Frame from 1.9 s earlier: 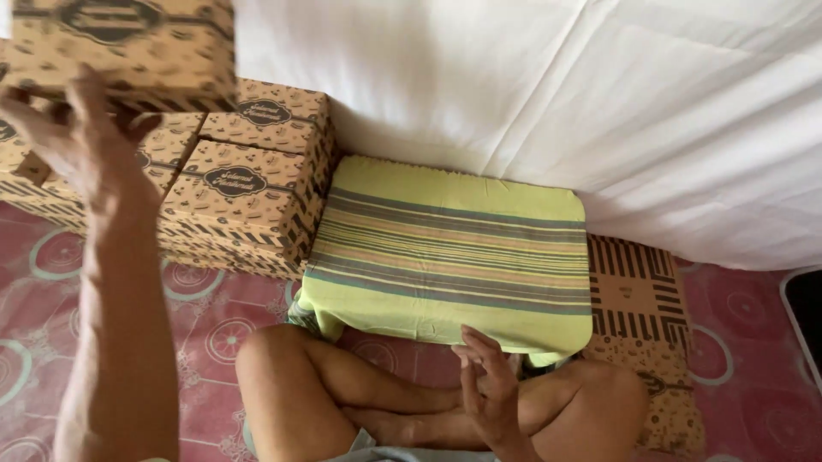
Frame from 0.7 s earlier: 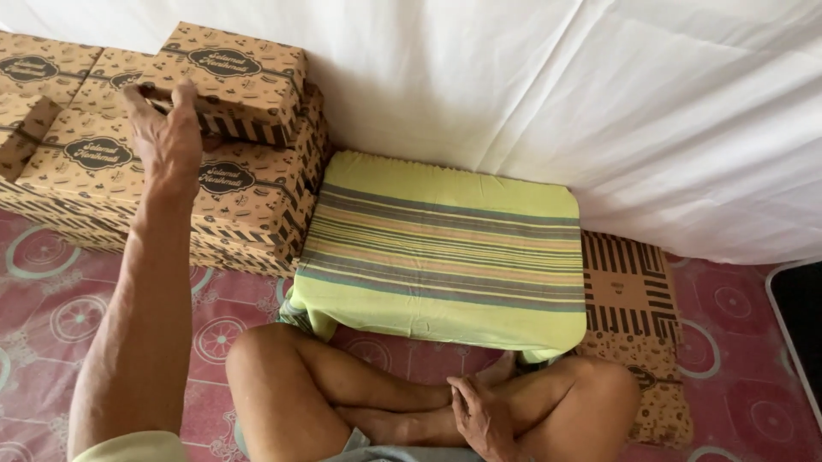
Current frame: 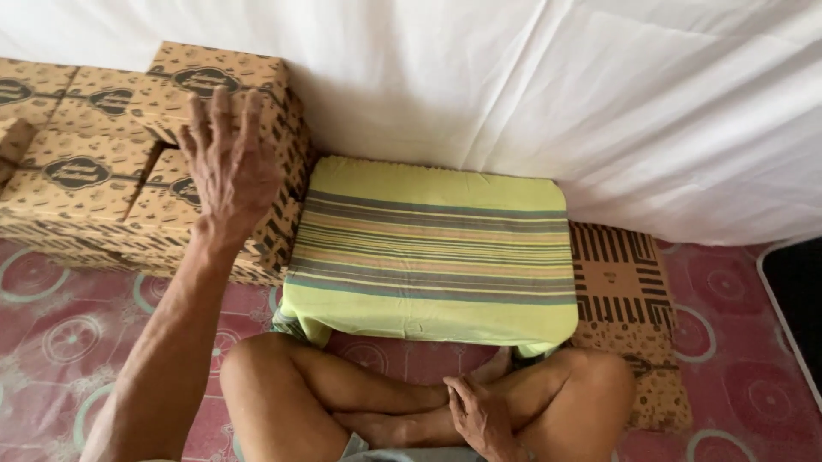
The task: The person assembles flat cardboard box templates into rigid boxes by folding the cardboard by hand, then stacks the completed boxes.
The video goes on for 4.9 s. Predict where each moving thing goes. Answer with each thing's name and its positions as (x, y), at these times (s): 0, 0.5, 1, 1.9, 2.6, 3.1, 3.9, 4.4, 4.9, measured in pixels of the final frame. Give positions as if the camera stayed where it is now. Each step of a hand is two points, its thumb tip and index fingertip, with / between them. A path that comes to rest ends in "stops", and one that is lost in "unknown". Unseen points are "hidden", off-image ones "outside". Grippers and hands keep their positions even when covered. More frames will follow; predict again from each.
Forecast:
flat cardboard box template: (623, 318) (623, 318) (623, 318) (623, 318) (623, 318) (622, 314) (622, 319) (703, 302) (654, 301)
left hand: (258, 141)/(253, 88) (258, 147)/(250, 88) (396, 255)/(378, 226) (387, 252)/(373, 227) (385, 253)/(372, 229) (386, 255)/(373, 231) (386, 257)/(375, 232) (387, 257)/(377, 232) (460, 319)/(444, 251)
right hand: (450, 389)/(444, 373) (464, 392)/(457, 369) (641, 336)/(653, 332) (655, 350)/(669, 371) (640, 349)/(666, 349) (639, 348)/(669, 348) (666, 365)/(670, 368) (792, 323)/(809, 308) (768, 334)/(802, 223)

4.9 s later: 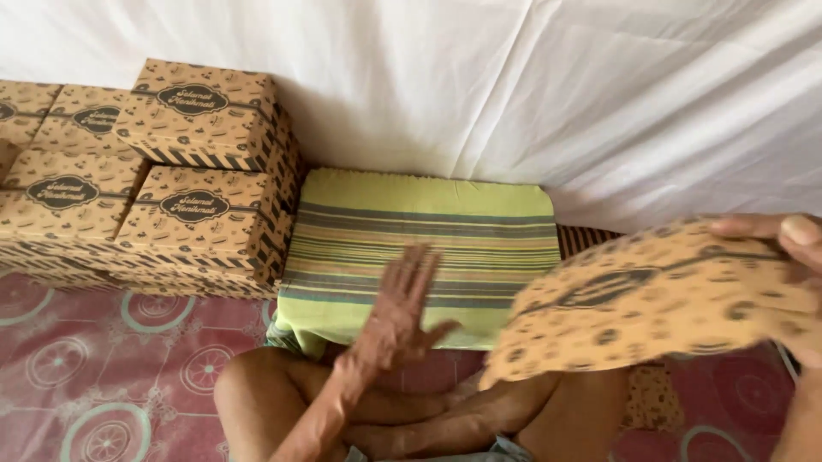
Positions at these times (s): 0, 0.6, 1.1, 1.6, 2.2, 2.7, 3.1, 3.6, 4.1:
flat cardboard box template: (649, 295) (417, 175) (469, 239) (466, 237) (472, 232) (467, 242) (463, 247) stops
left hand: (454, 321)/(438, 254) (358, 206)/(358, 231) (352, 231)/(347, 232) (375, 309)/(364, 304) (416, 321)/(412, 318) (414, 310)/(421, 342) (417, 324)/(423, 357) (424, 346)/(420, 380) (443, 362)/(435, 391)
right hand: (743, 328)/(771, 225) (593, 234)/(584, 175) (526, 274)/(525, 284) (550, 320)/(565, 317) (496, 345)/(493, 337) (493, 334)/(477, 342) (505, 340)/(497, 363) (514, 342)/(488, 347) (524, 335)/(516, 342)

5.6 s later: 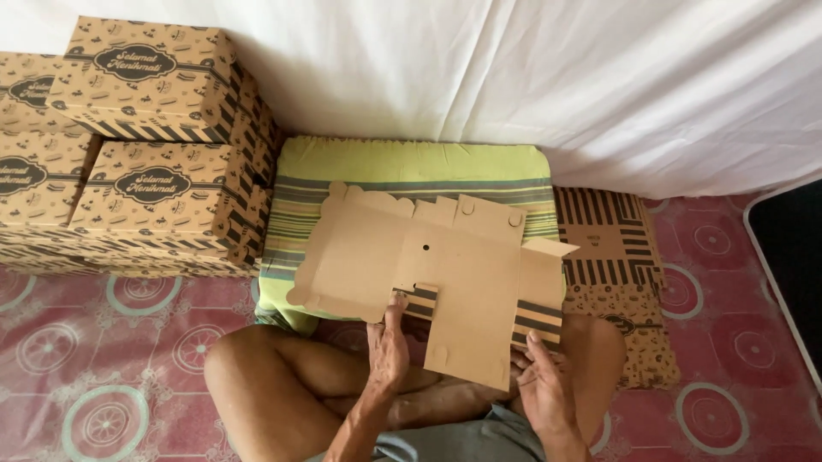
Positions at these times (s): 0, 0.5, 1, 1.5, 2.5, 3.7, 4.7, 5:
flat cardboard box template: (437, 267) (436, 266) (461, 269) (465, 273) (475, 290) (464, 285) (453, 277) (414, 267)
left hand: (399, 305)/(401, 295) (428, 309)/(425, 342) (321, 308)/(336, 285) (336, 277)/(343, 302) (352, 241)/(351, 229) (453, 219)/(459, 207) (452, 266)/(463, 235) (423, 256)/(431, 226)
right hand: (534, 339)/(520, 330) (534, 331)/(518, 334) (565, 329)/(560, 331) (567, 334)/(558, 342) (594, 321)/(581, 328) (569, 339)/(556, 336) (574, 330)/(567, 322) (531, 318)/(534, 313)

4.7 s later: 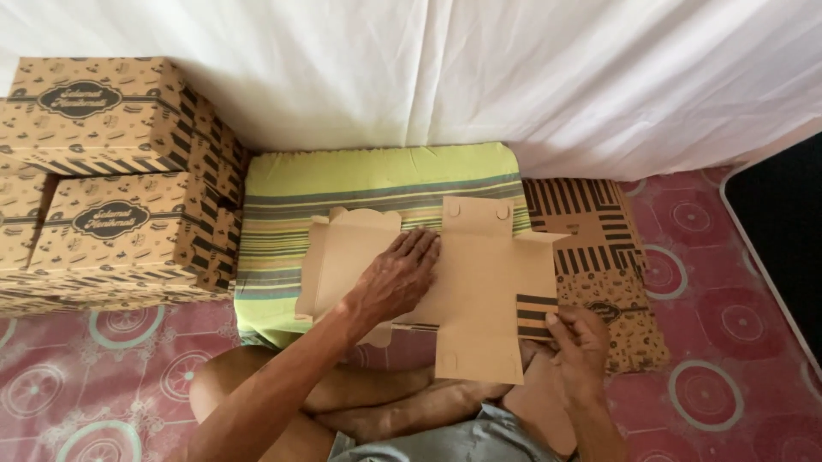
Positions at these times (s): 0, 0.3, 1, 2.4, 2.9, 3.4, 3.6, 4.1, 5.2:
flat cardboard box template: (430, 282) (390, 276) (391, 276) (382, 276) (364, 258) (361, 250) (360, 250) (417, 247) (427, 242)
left hand: (427, 272)/(434, 240) (397, 264)/(402, 235) (403, 274)/(406, 235) (338, 327)/(347, 317) (331, 295)/(344, 293) (388, 350)/(398, 345) (387, 343)/(398, 343) (419, 343)/(421, 335) (355, 201)/(352, 207)
right hand: (555, 322)/(548, 315) (509, 315)/(513, 309) (473, 257)/(473, 240) (487, 352)/(490, 343) (419, 333)/(420, 330) (420, 321)/(420, 315) (424, 316)/(422, 311) (457, 346)/(459, 343) (403, 332)/(406, 328)

